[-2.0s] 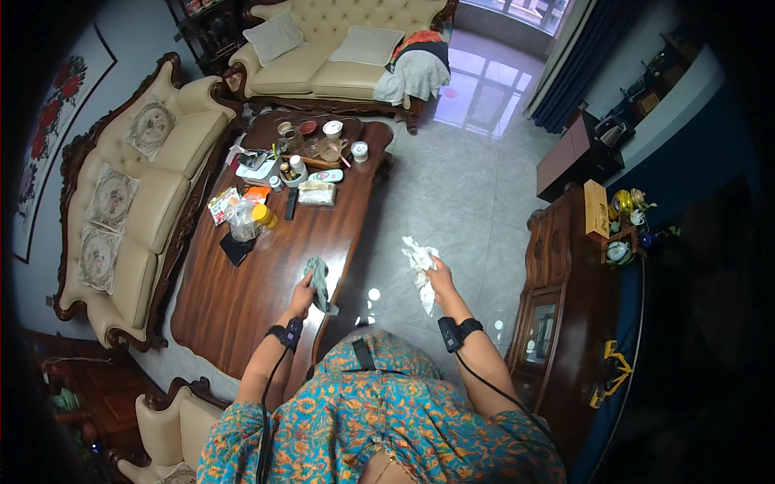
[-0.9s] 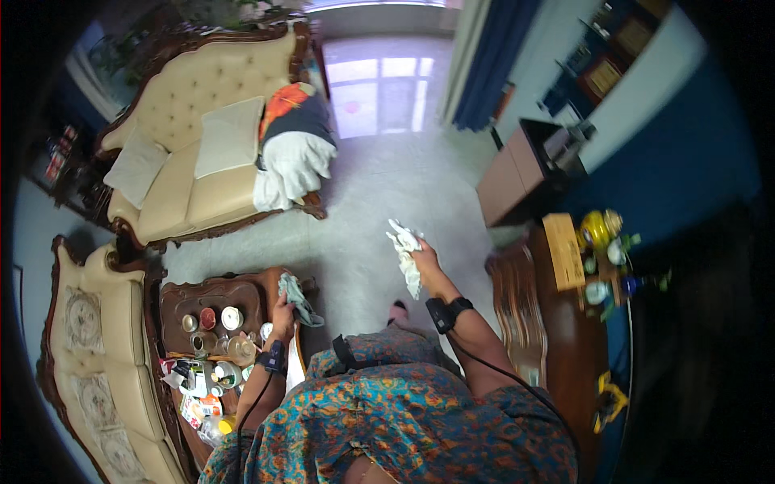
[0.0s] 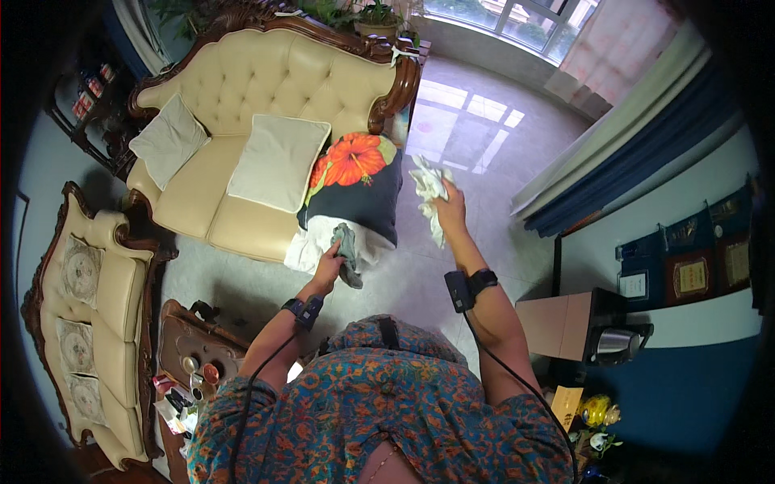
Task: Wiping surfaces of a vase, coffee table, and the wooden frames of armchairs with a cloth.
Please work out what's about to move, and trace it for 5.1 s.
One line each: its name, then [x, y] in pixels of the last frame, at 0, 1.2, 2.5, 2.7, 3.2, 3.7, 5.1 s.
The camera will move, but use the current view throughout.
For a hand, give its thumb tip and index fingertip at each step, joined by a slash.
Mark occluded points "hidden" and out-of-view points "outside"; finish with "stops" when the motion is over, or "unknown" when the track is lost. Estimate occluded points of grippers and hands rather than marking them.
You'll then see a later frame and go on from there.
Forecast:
white cloth: [429, 191] [389, 59] [393, 64] [390, 52] [376, 54] [378, 58] [357, 48]
gray-green cloth: [348, 254] [377, 119] [380, 118] [379, 111] [371, 116] [382, 88] [370, 101]
left hand: [343, 261]/[342, 238] [381, 128]/[369, 117] [381, 128]/[384, 117] [381, 126]/[387, 116] [374, 127]/[376, 120] [381, 101]/[385, 91] [377, 112]/[373, 106]
right hand: [432, 200]/[436, 179] [401, 65]/[390, 57] [406, 67]/[395, 61] [404, 55]/[394, 48] [383, 46]/[379, 45] [383, 51]/[378, 53] [366, 51]/[356, 41]

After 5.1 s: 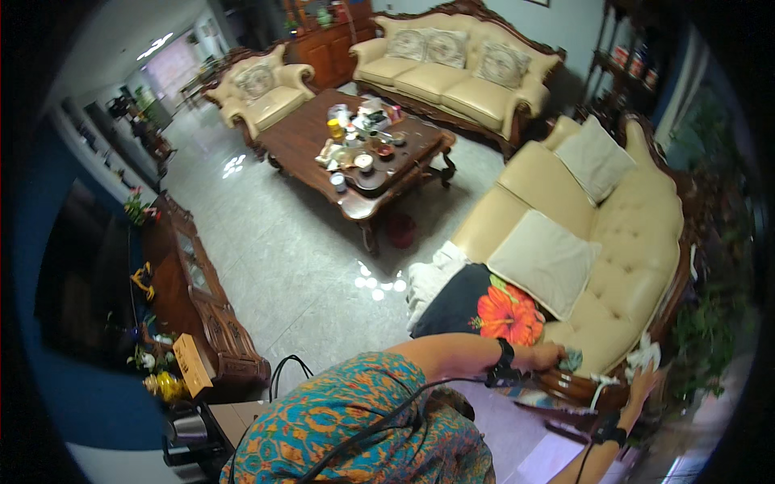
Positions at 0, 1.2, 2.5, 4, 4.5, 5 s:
white cloth: [644, 358] [632, 340] [669, 296] [679, 270] [672, 261] [663, 268]
gray-green cloth: [570, 359] [554, 350] [554, 339] [545, 335] stops
left hand: [554, 364]/[564, 362] [535, 355]/[547, 358] [530, 346]/[543, 341] [533, 344]/[543, 339] [529, 342]/[538, 333] [532, 342]/[540, 333]
right hand: [638, 370]/[653, 357] [638, 338]/[641, 337] [658, 297]/[670, 278] [687, 268]/[679, 267] [674, 269]/[683, 257] [673, 268]/[675, 267]

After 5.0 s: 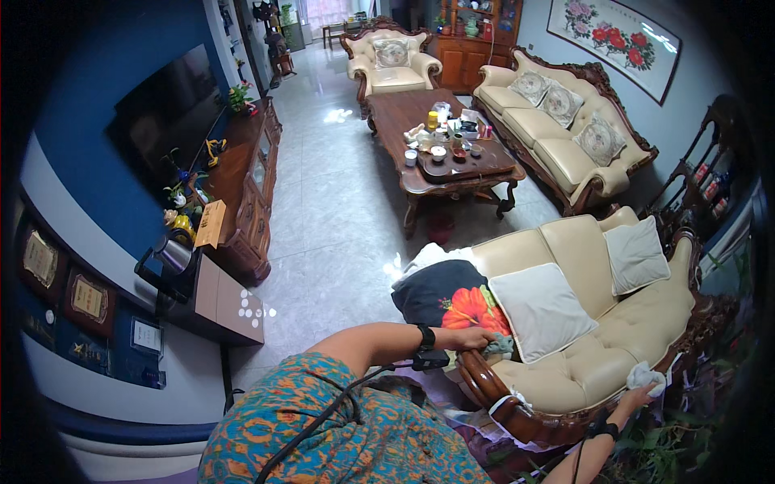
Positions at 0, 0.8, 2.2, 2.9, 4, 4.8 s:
white cloth: [645, 378] [580, 400] [551, 433] [518, 402] [475, 384] [426, 248]
gray-green cloth: [498, 346] [496, 343] [522, 375] [515, 348] hidden [316, 267]
left hand: [484, 347]/[496, 348] [480, 341]/[493, 345] [512, 362]/[518, 375] [506, 338]/[519, 338] [440, 374]/[455, 378] [316, 262]/[325, 263]
right hand: [654, 380]/[657, 384] [579, 411]/[592, 404] [537, 439]/[545, 438] [505, 420]/[517, 410] [462, 382]/[467, 371] [438, 263]/[447, 249]

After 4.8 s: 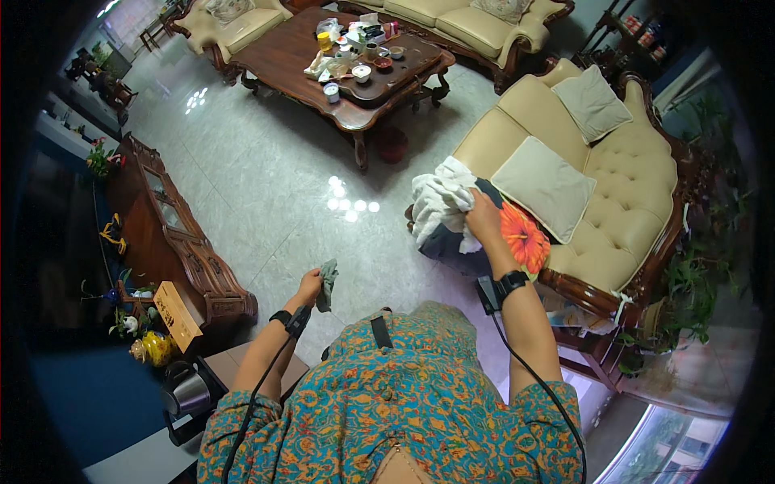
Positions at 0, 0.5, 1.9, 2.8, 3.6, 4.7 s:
white cloth: [446, 197] [385, 149] [364, 106] [394, 92] [413, 77] [387, 100]
gray-green cloth: [327, 284] [304, 259] [335, 140] [369, 107] stops
left hand: [323, 279]/[332, 273] [301, 258]/[307, 248] [327, 142]/[332, 140] [365, 113]/[372, 109] [367, 110]/[374, 110] [370, 110]/[373, 110]
right hand: [470, 208]/[469, 188] [396, 152]/[395, 136] [370, 107]/[364, 106] [397, 92]/[393, 92] [416, 77]/[416, 79] [392, 104]/[387, 102]

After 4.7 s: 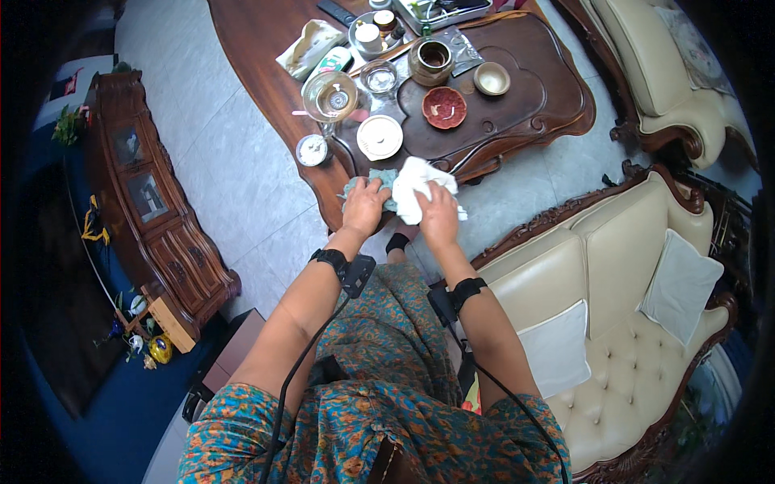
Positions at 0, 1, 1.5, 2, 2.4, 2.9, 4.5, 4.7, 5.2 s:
white cloth: [419, 186] [335, 221] [347, 199] [343, 191] [299, 197] [313, 145] [276, 106] [273, 94] [263, 55]
gray-green cloth: [378, 185] [307, 229] [306, 236] [287, 246] [269, 244] [252, 248] [250, 90] [246, 84] [238, 35]
left hand: [381, 201]/[387, 196] [300, 240]/[305, 230] [298, 247]/[305, 238] [279, 256]/[285, 247] [263, 254]/[268, 245] [246, 257]/[250, 247] [243, 98]/[250, 90] [234, 93]/[241, 85] [229, 49]/[236, 39]
right hand: [423, 204]/[417, 191] [350, 224]/[355, 194] [361, 221]/[342, 206] [352, 202]/[346, 197] [313, 206]/[303, 198] [322, 169]/[314, 150] [275, 122]/[271, 107] [281, 109]/[276, 95] [271, 60]/[272, 45]

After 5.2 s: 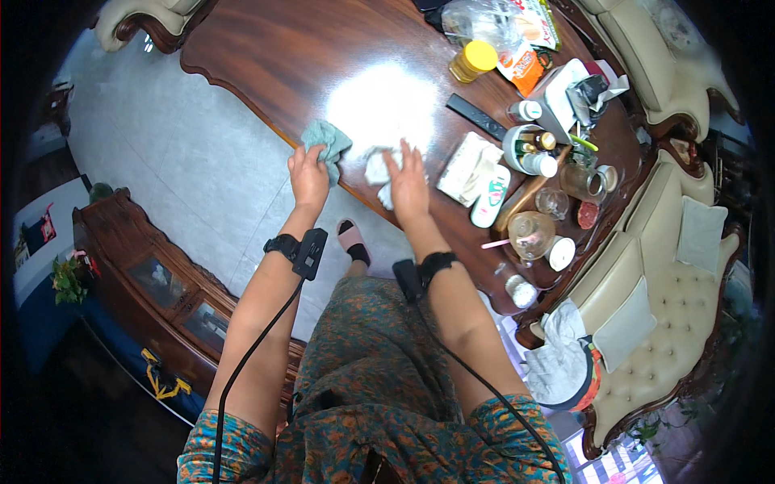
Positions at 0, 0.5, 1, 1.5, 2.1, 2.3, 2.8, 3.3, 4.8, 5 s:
white cloth: [385, 171] [415, 183] [451, 111] [418, 117] [385, 89] [384, 155] [373, 65] [300, 107] [228, 35] outside
gray-green cloth: [326, 144] [327, 131] [328, 134] [323, 141] [323, 145] [323, 145] [301, 103] [239, 50] [207, 70] [217, 57]
left hand: [320, 165]/[324, 149] [316, 159]/[335, 133] [311, 162]/[333, 137] [312, 170]/[331, 142] [314, 174]/[332, 146] [317, 172]/[335, 147] [282, 120]/[304, 103] [223, 72]/[239, 49] [198, 85]/[210, 72] [200, 76]/[215, 57]
right hand: [401, 177]/[391, 156] [413, 202]/[417, 187] [453, 127]/[458, 112] [411, 137]/[412, 122] [395, 110]/[387, 96] [396, 171]/[387, 163] [375, 90]/[368, 70] [303, 119]/[300, 115] [221, 49]/[211, 46] outside

